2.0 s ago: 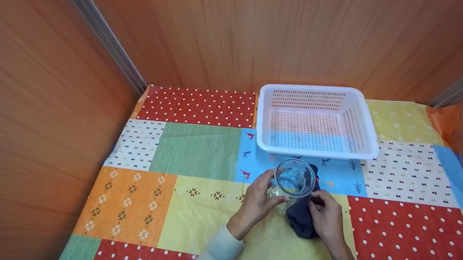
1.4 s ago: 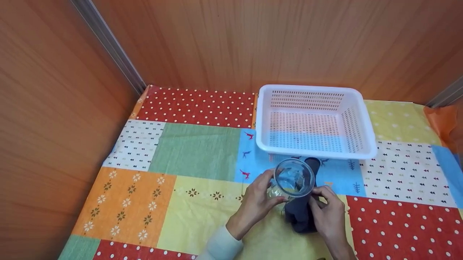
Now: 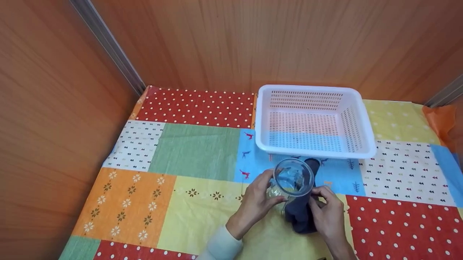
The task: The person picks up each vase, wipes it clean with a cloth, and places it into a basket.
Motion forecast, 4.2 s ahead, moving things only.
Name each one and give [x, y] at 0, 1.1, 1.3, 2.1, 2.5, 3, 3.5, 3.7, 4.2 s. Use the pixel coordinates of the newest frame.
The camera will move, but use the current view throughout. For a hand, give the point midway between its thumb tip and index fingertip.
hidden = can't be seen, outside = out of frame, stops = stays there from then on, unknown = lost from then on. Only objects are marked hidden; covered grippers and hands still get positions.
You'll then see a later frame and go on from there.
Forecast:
right hand: [305, 195] [300, 205] [299, 206] [297, 206] [299, 204] [300, 199] [300, 197] [301, 197] [301, 203]

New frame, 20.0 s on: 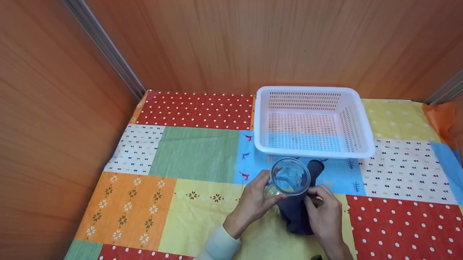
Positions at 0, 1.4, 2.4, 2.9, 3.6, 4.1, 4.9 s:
right hand: [301, 194] [302, 201] [302, 205] [301, 196] [302, 204] [302, 203] [302, 199]

